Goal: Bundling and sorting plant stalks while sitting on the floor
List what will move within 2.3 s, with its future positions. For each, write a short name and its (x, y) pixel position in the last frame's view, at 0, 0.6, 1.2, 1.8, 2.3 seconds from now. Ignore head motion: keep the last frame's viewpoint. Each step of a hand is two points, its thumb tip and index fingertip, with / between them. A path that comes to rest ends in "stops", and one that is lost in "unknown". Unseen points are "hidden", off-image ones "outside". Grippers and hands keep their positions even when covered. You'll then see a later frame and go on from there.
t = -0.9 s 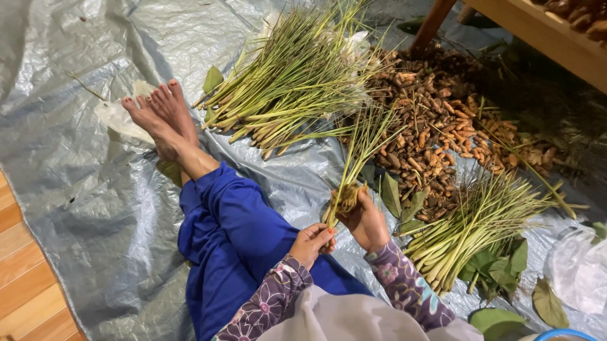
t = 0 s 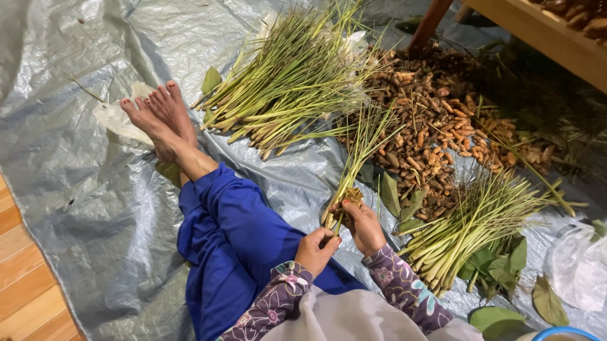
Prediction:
small bundle of lemongrass stalks: (346, 189) (350, 177) (345, 186) (345, 184) (344, 190)
right hand: (342, 201)/(341, 200) (350, 183)/(351, 181) (340, 194)/(339, 194) (362, 190)/(351, 187) (339, 206)/(336, 204)

